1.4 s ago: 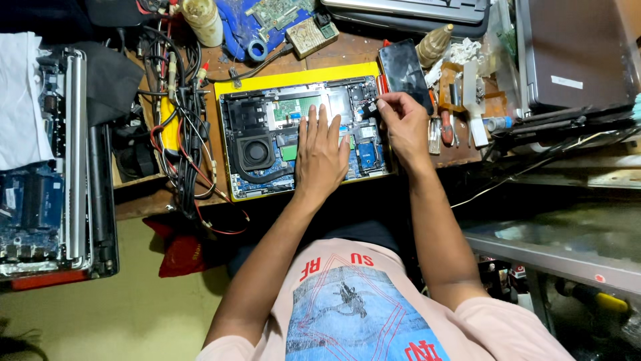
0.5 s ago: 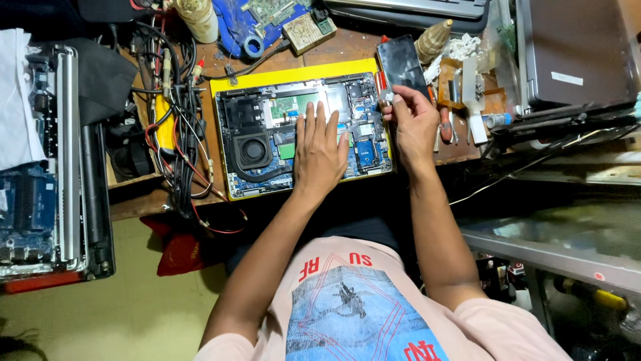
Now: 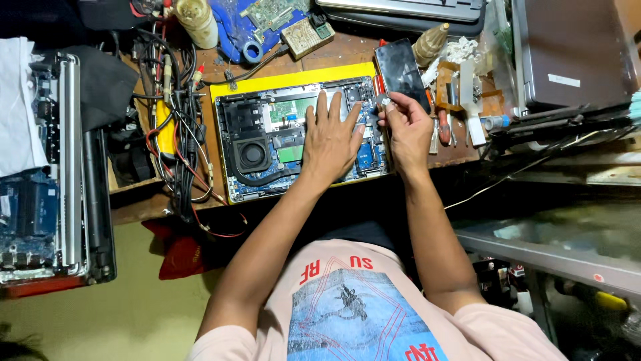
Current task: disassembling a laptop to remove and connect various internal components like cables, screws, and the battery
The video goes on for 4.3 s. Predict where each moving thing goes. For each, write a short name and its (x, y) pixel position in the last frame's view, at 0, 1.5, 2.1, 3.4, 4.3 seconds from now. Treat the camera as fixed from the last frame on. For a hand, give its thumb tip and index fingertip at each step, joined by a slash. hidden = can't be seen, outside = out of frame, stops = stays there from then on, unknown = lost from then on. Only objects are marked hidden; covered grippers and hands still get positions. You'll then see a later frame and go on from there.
small black and silver laptop component: (384, 101) (384, 104) (382, 107) (370, 112) (370, 113)
left hand: (363, 125)/(360, 105) (359, 125)/(357, 107) (359, 127)/(358, 105) (346, 132)/(361, 118) (343, 130)/(362, 119)
right hand: (387, 107)/(390, 94) (395, 106)/(395, 90) (389, 111)/(391, 94) (379, 113)/(378, 100) (378, 114)/(380, 104)

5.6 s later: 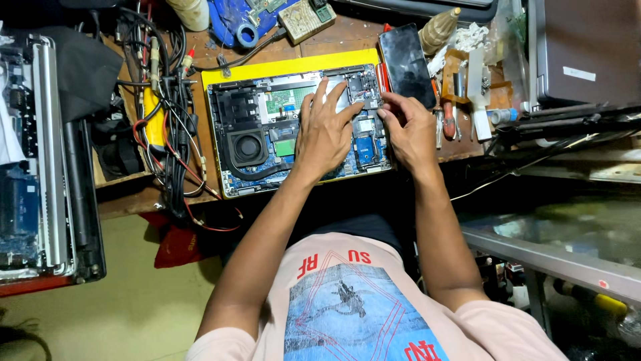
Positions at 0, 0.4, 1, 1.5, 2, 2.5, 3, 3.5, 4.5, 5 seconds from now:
small black and silver laptop component: (372, 103) (372, 103) (371, 103) (369, 102) (369, 103) (367, 102) (365, 100) (399, 99) (397, 105) (396, 109)
left hand: (343, 123)/(362, 110) (345, 122)/(362, 110) (344, 120)/(362, 110) (344, 120)/(358, 109) (343, 120)/(357, 109) (345, 120)/(358, 110) (343, 116)/(353, 102) (308, 101)/(321, 83) (280, 114)/(285, 103) (276, 116)/(285, 103)
right hand: (380, 111)/(383, 93) (381, 115)/(384, 100) (381, 113)/(380, 103) (377, 115)/(379, 103) (376, 116)/(378, 103) (371, 109)/(378, 95) (371, 107)/(381, 100) (405, 101)/(409, 94) (402, 107)/(406, 92) (401, 113)/(405, 103)

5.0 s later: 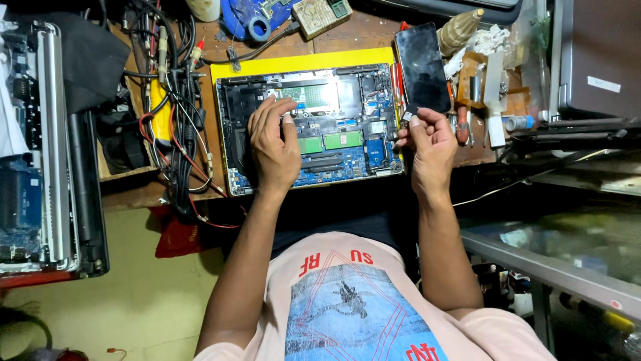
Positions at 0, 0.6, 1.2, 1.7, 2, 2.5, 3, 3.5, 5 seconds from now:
small black and silver laptop component: (409, 114) (403, 118) (393, 114) (400, 116) (386, 107) (375, 106) (371, 106) (378, 106) (371, 103)
right hand: (414, 119)/(418, 109) (410, 120)/(413, 116) (396, 119)/(402, 109) (402, 119)/(405, 115) (391, 104)/(396, 95) (380, 102)/(380, 97) (379, 101)/(380, 96) (388, 106)/(388, 97) (380, 103)/(384, 90)

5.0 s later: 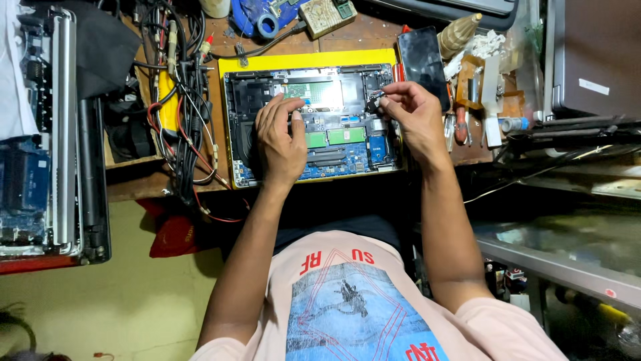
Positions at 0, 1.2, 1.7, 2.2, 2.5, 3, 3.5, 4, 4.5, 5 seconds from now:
left hand: (294, 114)/(303, 105) (294, 115)/(302, 105) (294, 114)/(303, 105) (294, 113)/(303, 105) (295, 114)/(304, 105) (354, 131)/(365, 117) (362, 134)/(370, 114) stops
right hand: (384, 99)/(388, 87) (377, 100)/(375, 90) (379, 99)/(378, 89) (387, 101)/(379, 86) (388, 102)/(387, 90) (378, 109)/(384, 92) stops

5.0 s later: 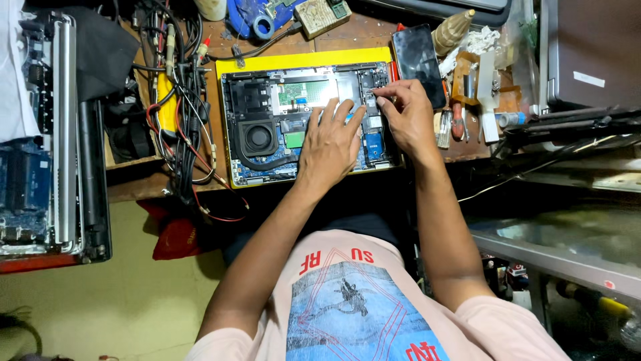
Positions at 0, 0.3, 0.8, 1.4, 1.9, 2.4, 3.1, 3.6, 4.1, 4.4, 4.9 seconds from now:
red-handled screwdriver: (394, 72) (394, 72) (394, 72) (394, 72) (394, 72) (394, 72) (394, 72) (414, 103) (431, 94) (455, 86) (484, 100)
right hand: (379, 99)/(376, 89) (380, 100)/(377, 89) (374, 103)/(376, 91) (407, 107)/(410, 105) (402, 138)/(409, 137) (407, 137)/(410, 139) (400, 141)/(407, 140) (403, 137)/(408, 146) (421, 123)/(418, 119) (435, 116)/(427, 111) (429, 118)/(429, 111)

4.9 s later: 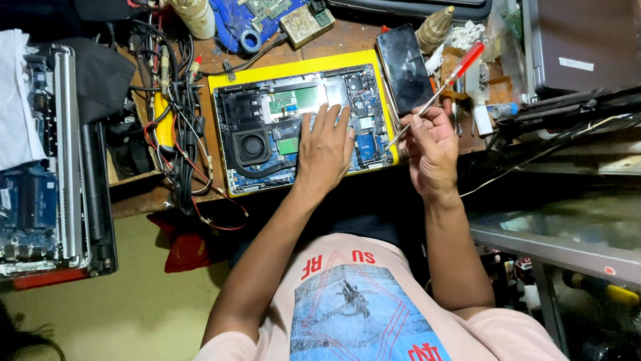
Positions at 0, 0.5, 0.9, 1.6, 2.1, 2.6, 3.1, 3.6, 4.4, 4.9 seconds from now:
red-handled screwdriver: (437, 95) (426, 114) (427, 120) (417, 131) (427, 139) (431, 139) (436, 129) (447, 123) (410, 88) (389, 75)
left hand: (350, 132)/(349, 110) (345, 139)/(360, 125) (353, 143)/(364, 131) (356, 142)/(355, 142) (341, 134)/(349, 134) (345, 136)/(354, 134) (349, 135)/(358, 133) (354, 140)/(358, 119) (371, 137)/(357, 116) (369, 138)/(356, 123)
right hand: (416, 117)/(417, 109) (399, 118)/(407, 116) (396, 120)/(403, 121) (389, 132)/(396, 133) (401, 133)/(410, 133) (397, 135)/(408, 135) (398, 127)/(409, 126) (415, 116)/(423, 118) (372, 95)/(383, 96) (359, 91)/(373, 99)

